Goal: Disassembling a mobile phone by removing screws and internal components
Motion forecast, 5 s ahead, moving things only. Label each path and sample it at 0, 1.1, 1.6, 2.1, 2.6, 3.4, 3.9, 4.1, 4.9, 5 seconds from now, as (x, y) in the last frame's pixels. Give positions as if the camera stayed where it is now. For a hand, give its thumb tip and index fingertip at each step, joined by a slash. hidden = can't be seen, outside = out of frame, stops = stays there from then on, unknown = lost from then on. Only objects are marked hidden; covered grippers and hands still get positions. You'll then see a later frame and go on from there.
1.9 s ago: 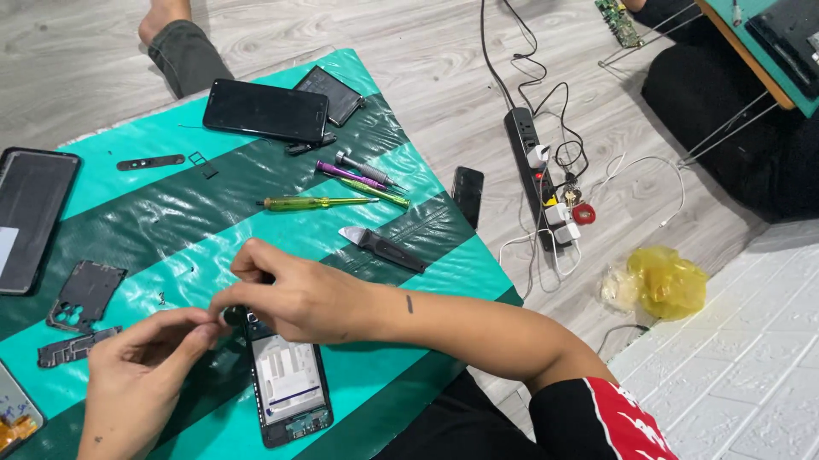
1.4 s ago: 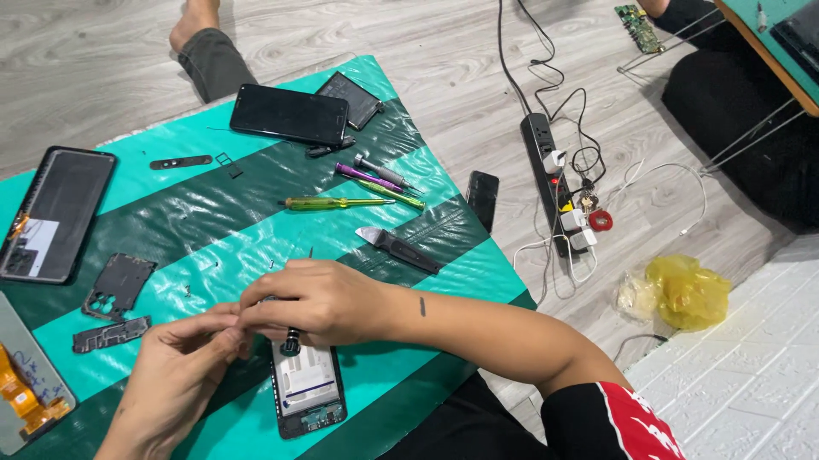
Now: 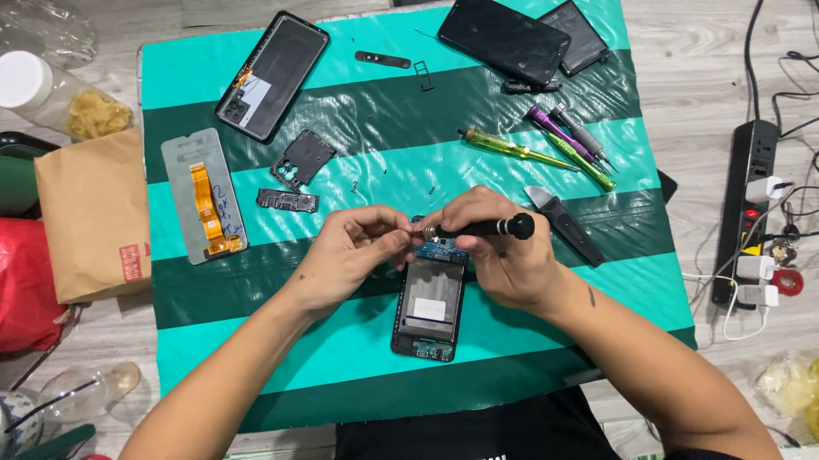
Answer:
black precision screwdriver: (484, 227) (461, 242) (423, 231) (422, 231) (428, 233) (431, 233) (427, 246) (427, 238) (405, 247) (405, 236)
opened phone with exposed circuit board: (431, 294) (431, 294) (431, 294) (431, 294) (431, 305) (427, 306) (416, 302) (416, 302) (408, 301) (415, 298)
left hand: (407, 233)/(412, 231) (405, 248)/(411, 242) (419, 254)/(407, 251) (413, 255)/(405, 254) (402, 265)/(412, 250) (399, 267)/(403, 252) (441, 287)/(418, 221) (413, 245)/(409, 229) (409, 263)/(390, 197) (406, 277)/(387, 199)
right hand: (454, 239)/(444, 226) (422, 248)/(429, 236) (418, 234)/(431, 242) (417, 239)/(430, 246) (416, 242)/(418, 243) (421, 252)/(417, 246) (407, 265)/(418, 236) (416, 261)/(417, 230) (416, 247)/(387, 233) (423, 243)/(393, 225)

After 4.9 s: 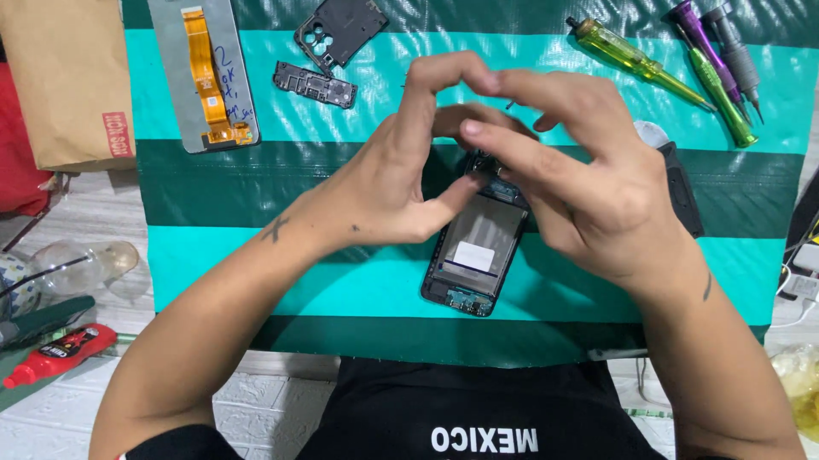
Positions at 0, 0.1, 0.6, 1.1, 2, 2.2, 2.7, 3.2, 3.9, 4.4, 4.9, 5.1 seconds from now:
black precision screwdriver: (486, 158) (489, 140) (492, 149) (495, 157) (500, 148) (504, 148) (585, 114) (558, 128) (619, 94) (562, 126) (556, 131) (560, 120)
left hand: (476, 179)/(486, 71) (462, 194)/(469, 73) (444, 231)/(499, 88) (459, 200)/(482, 152) (470, 162)/(472, 134) (472, 154)/(473, 138) (419, 90)/(408, 84) (400, 82)/(389, 87) (371, 71)/(365, 69) (448, 171)/(458, 141) (468, 199)/(474, 140) (459, 203)/(458, 140)
right hand: (499, 159)/(466, 132) (509, 155)/(478, 120) (465, 174)/(484, 146) (514, 172)/(494, 136) (517, 186)/(495, 134) (508, 174)/(494, 121) (569, 138)/(606, 62) (539, 153)/(536, 97) (604, 112)/(590, 24) (549, 132)/(544, 116) (544, 137)/(539, 120) (558, 138)/(545, 115)

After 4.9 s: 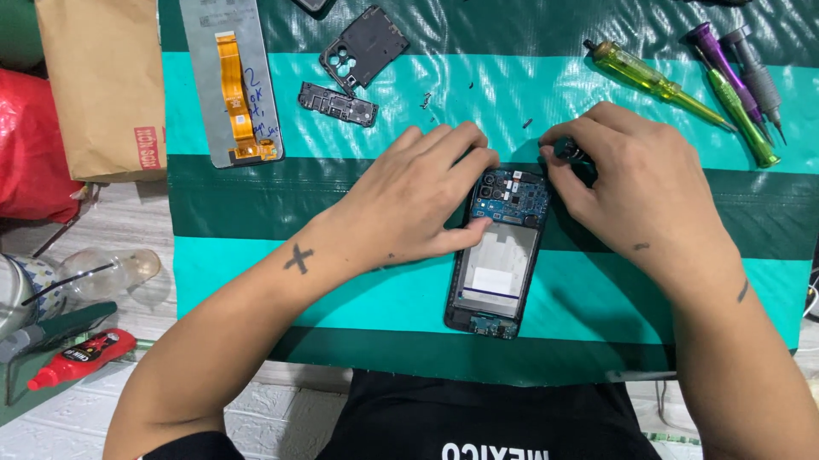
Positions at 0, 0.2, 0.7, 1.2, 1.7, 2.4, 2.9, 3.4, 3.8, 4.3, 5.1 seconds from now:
black precision screwdriver: (569, 152) (574, 141) (631, 110) (619, 113) (614, 115) (666, 179) (649, 178) (652, 181) (659, 196) (618, 188) (584, 155)
left hand: (483, 217)/(489, 160) (474, 220)/(474, 160) (380, 89)/(382, 81) (402, 104)/(398, 99) (408, 98)/(406, 98) (497, 192)/(503, 199) (495, 200)/(504, 203) (499, 200)/(507, 203) (498, 201)/(504, 189) (523, 192)/(543, 175) (521, 182)/(538, 158)
right hand: (558, 157)/(553, 141) (572, 158)/(559, 136) (610, 112)/(593, 89) (584, 118)/(582, 94) (577, 122)/(579, 94) (577, 206)/(654, 165) (578, 198)/(633, 162) (571, 203)/(635, 162) (558, 207)/(623, 186) (549, 200)/(592, 177) (539, 173)/(569, 155)

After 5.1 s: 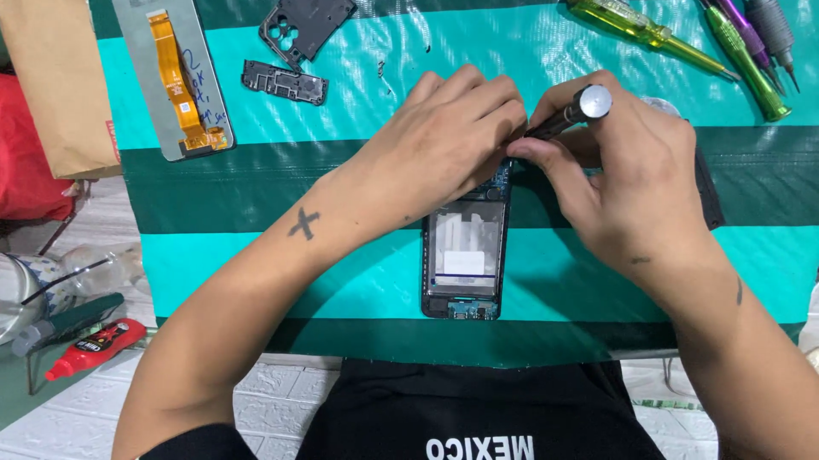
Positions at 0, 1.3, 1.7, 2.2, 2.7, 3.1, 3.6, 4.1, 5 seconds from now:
black precision screwdriver: (567, 116) (539, 126) (540, 136) (552, 133) (539, 132) (536, 134) (582, 120) (595, 119) (564, 131)
left hand: (502, 152)/(516, 124) (472, 131)/(509, 66) (560, 163)/(533, 39) (467, 187)/(469, 150) (465, 209)/(471, 142) (466, 206)/(475, 140) (465, 208)/(478, 143) (476, 198)/(502, 147) (475, 201)/(491, 141)
right hand: (518, 141)/(549, 118) (535, 135)/(533, 82) (513, 137)/(530, 104) (508, 132)/(538, 96) (496, 143)/(533, 87) (498, 150)/(526, 85) (567, 113)/(602, 64) (588, 104)/(627, 50) (556, 117)/(576, 77)

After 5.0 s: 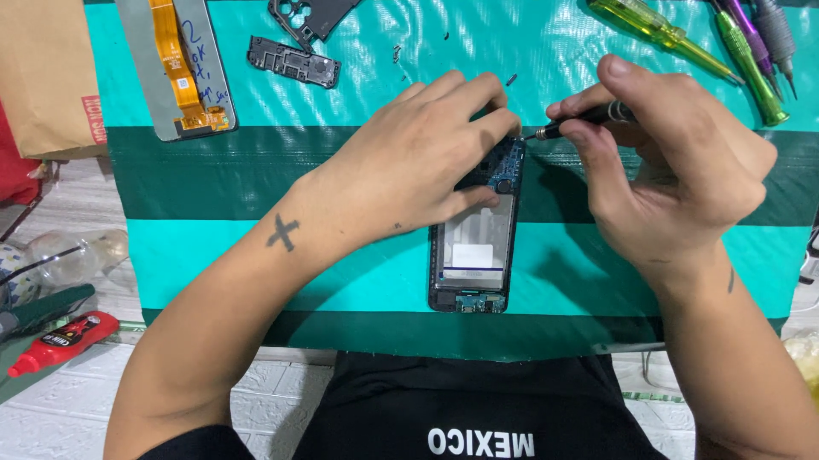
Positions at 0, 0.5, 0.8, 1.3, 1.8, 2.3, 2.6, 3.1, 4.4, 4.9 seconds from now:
black precision screwdriver: (585, 120) (600, 112) (634, 104) (634, 100) (625, 103) (634, 103) (557, 192) (560, 175) (677, 86) (693, 77)
left hand: (482, 191)/(504, 128) (511, 145)/(520, 123) (520, 140)/(569, 75) (515, 134)/(570, 68) (528, 128)/(572, 57) (449, 54)/outside (397, 181)/(409, 139) (423, 178)/(430, 153) (472, 85)/outside (499, 110)/(506, 12)
right hand: (574, 106)/(606, 64) (599, 91)/(635, 53) (615, 80)/(676, 40) (613, 81)/(667, 35) (611, 83)/(657, 36) (618, 88)/(658, 38) (550, 202)/(556, 145) (545, 188)/(554, 138) (672, 77)/outside (638, 93)/(766, 51)

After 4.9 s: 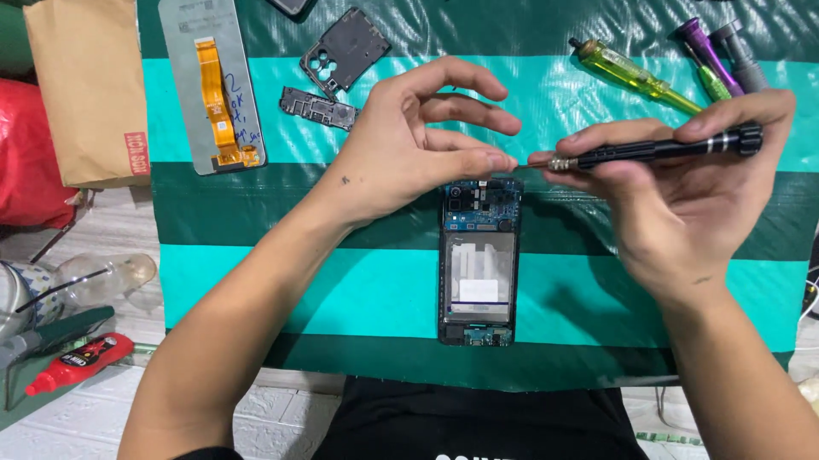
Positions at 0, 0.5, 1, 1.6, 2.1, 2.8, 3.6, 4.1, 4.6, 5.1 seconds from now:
black precision screwdriver: (650, 151) (642, 146) (634, 161) (661, 228) (670, 193) (681, 233) (648, 153) (656, 156) (647, 165) (578, 108)
tiny screw: (517, 167) (511, 161) (509, 157) (522, 182) (505, 169) (487, 201) (501, 148) (505, 151) hidden hidden
left hand: (494, 170)/(499, 96) (498, 171)/(497, 113) (493, 165)/(487, 112) (507, 188)/(494, 139) (484, 177)/(475, 126) (472, 201)/(476, 130) (481, 154)/(465, 121) (484, 155)/(471, 125) (505, 173)/(511, 145) (419, 139)/(427, 124)
right hand: (610, 159)/(701, 137) (579, 150)/(689, 91) (572, 159)/(680, 121) (626, 202)/(609, 188) (605, 182)/(596, 158) (602, 231)/(734, 231) (578, 163)/(710, 143) (584, 160)/(719, 145) (580, 168)/(701, 136) (568, 141)/(568, 35)

